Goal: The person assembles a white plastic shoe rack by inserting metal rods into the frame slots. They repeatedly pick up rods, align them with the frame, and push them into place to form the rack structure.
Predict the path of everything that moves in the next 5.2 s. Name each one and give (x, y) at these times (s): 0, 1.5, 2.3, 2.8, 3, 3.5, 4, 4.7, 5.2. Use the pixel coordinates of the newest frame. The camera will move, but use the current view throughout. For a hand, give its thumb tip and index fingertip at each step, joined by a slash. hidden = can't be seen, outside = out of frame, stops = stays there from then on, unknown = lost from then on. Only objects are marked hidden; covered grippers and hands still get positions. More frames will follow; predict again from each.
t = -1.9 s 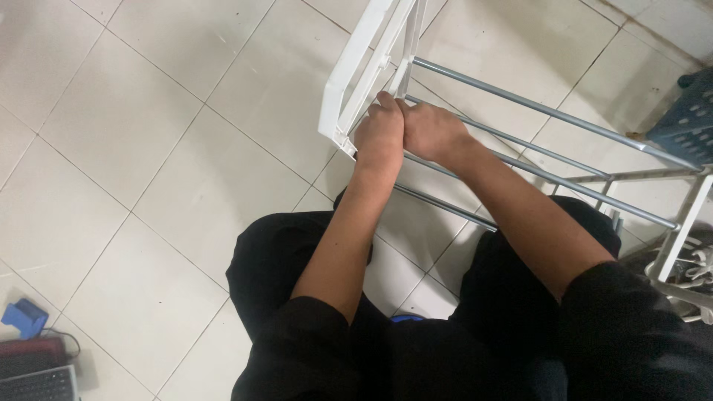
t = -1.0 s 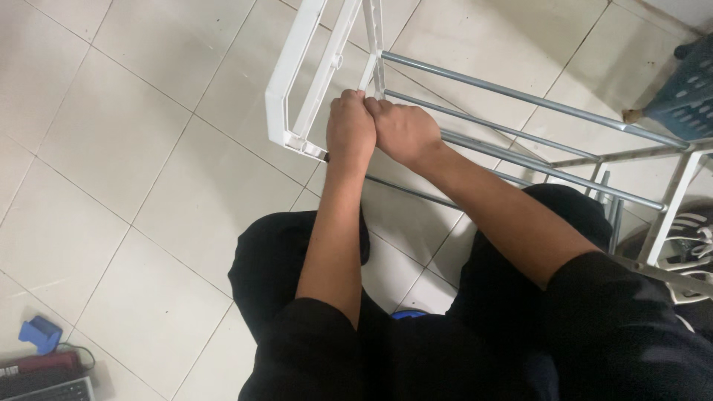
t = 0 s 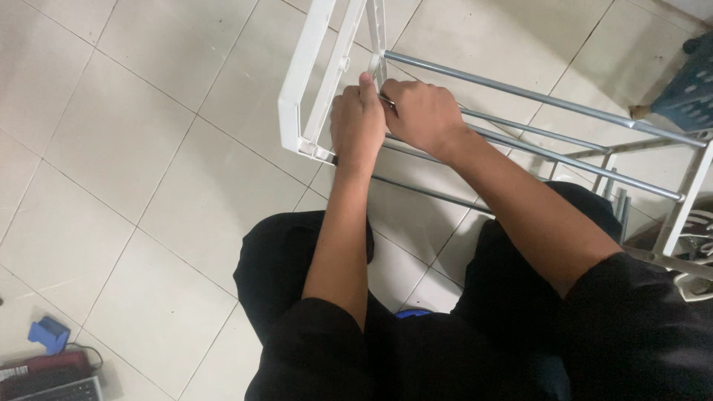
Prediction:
white plastic shoe rack frame: (499, 147) (484, 136) (497, 131) (495, 134) (493, 139) (498, 137) (504, 139) (491, 127) (519, 144)
gray metal rod: (529, 148) (507, 125) (521, 116) (509, 128) (506, 136) (521, 131) (478, 113) (464, 127) (491, 122)
left hand: (365, 78)/(368, 99) (564, 142)/(564, 137) (629, 150)/(653, 135) (654, 160)/(618, 151) (654, 154)/(613, 158) (645, 151)/(653, 150) (590, 141)/(581, 144) (582, 145)/(574, 139) (602, 160)/(603, 154)
right hand: (384, 103)/(396, 104) (632, 158)/(673, 156) (651, 155)/(674, 154) (663, 153)/(685, 146) (659, 154)/(682, 144) (659, 152)/(683, 142) (645, 156)/(690, 148) (666, 140)/(683, 114) (642, 190)/(645, 164)

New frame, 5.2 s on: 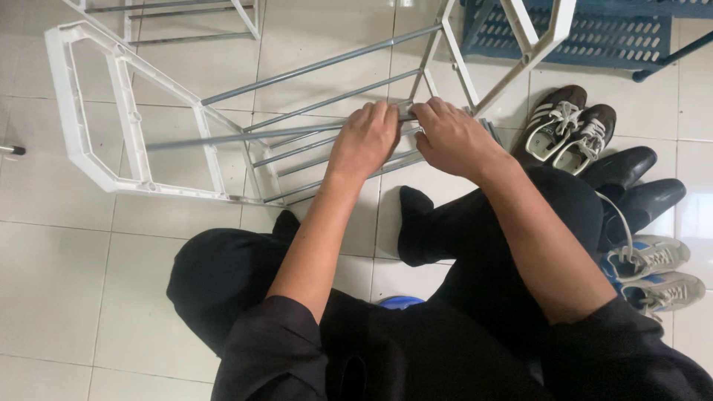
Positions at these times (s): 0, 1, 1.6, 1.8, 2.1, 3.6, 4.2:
gray metal rod: (284, 131) (586, 214) (565, 258) (549, 254) (514, 235) hidden hidden
gray metal rod: (323, 63) (323, 63) (323, 63) (323, 63) (323, 63) (323, 63) (340, 77)
left hand: (391, 121)/(389, 116) (567, 185)/(566, 181) (510, 212)/(529, 185) (492, 220)/(516, 189) (489, 226)/(505, 194) (383, 153)/(377, 143) (250, 147)/(206, 120)
right hand: (424, 132)/(417, 111) (592, 227)/(608, 234) (560, 256)/(565, 261) (543, 255)/(546, 258) (518, 241)/(524, 240) (559, 169)/(565, 161) (326, 103)/(329, 68)

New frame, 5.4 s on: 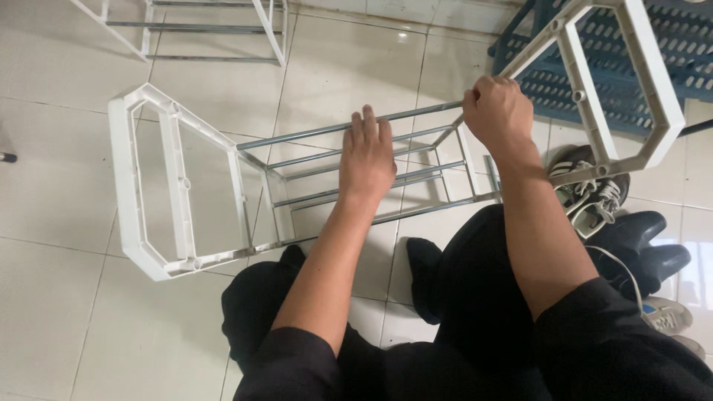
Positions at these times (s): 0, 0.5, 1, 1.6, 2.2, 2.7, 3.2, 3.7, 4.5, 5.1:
white plastic shoe rack frame: (368, 169) (369, 170) (365, 172) (374, 164) (386, 160) (391, 168) (392, 177) (395, 177) stops
gray metal rod: (359, 124) (372, 120) (371, 120) (378, 114) (382, 114) (379, 122) (383, 129) (389, 129) (395, 142) (393, 139)
left hand: (384, 156)/(378, 119) (431, 123)/(444, 106) (435, 119)/(443, 109) (434, 119)/(446, 89) (315, 175)/(308, 164) (288, 176)/(276, 163) (247, 158)/(212, 147) (243, 152)/(231, 146) (249, 150)/(244, 146) (252, 147)/(242, 145)
right hand: (470, 92)/(477, 97) (503, 102)/(512, 84) (502, 101)/(506, 87) (497, 100)/(519, 87) (334, 144)/(341, 126) (285, 154)/(284, 138) (273, 151)/(288, 144) (274, 158)/(281, 142) (263, 147)/(286, 154) (272, 152)/(268, 139)

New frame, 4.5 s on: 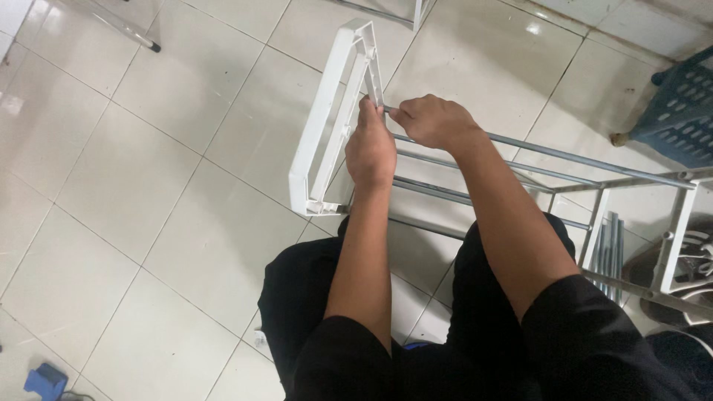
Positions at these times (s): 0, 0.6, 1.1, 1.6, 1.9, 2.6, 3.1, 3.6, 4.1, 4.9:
left hand: (379, 111)/(373, 106) (382, 108)/(372, 104) (385, 110)/(375, 105) (387, 109)/(375, 106) (385, 108)/(377, 105) (381, 110)/(374, 108) (363, 108)/(355, 106) (375, 112)/(365, 111) stops
right hand: (392, 112)/(407, 125) (397, 119)/(398, 106) (396, 112)/(399, 120) (392, 119)/(398, 112) (387, 114)/(401, 117) (394, 118)/(409, 119) (404, 126)/(420, 125) (410, 119)/(420, 135) (415, 129)/(428, 116) (418, 134)/(421, 118)

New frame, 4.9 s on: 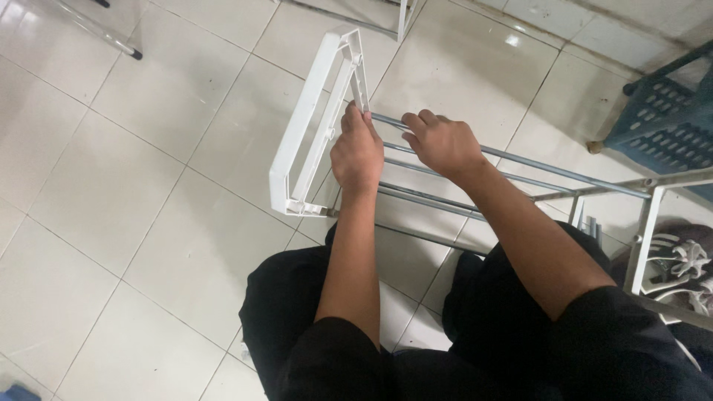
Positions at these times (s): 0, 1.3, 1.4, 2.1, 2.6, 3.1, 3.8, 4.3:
right hand: (406, 138)/(410, 122) (401, 138)/(419, 133) (402, 132)/(424, 135) (395, 133)/(410, 129) (394, 133)/(406, 125) (386, 127)/(399, 144) (389, 132)/(394, 130) (393, 135)/(385, 113)

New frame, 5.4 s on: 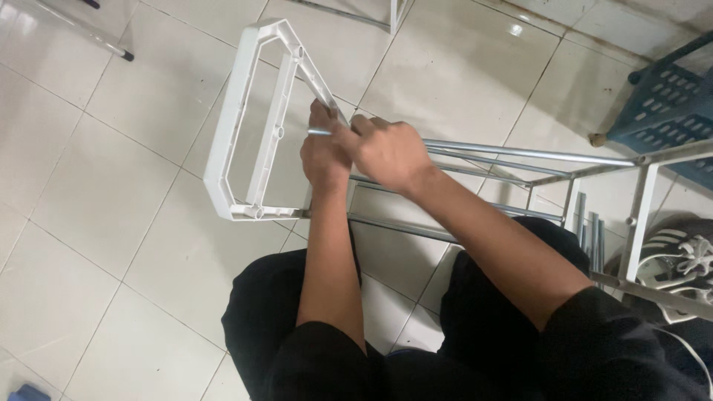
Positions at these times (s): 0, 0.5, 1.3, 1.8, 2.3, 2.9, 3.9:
white plastic shoe rack frame: (462, 189) (434, 162) (416, 146) (414, 133) stops
gray metal rod: (474, 147) (482, 112) (441, 79) (504, 151) outside outside (589, 326)
left hand: (321, 109)/(336, 117) (309, 111)/(294, 101) (365, 133)/(357, 117) (504, 156)/(492, 149) (695, 278)/(693, 270) outside (581, 328)/(594, 302)
right hand: (358, 144)/(337, 122) (370, 151)/(351, 145) (403, 165)/(402, 159) (526, 258)/(504, 247) outside outside (587, 372)/(591, 373)

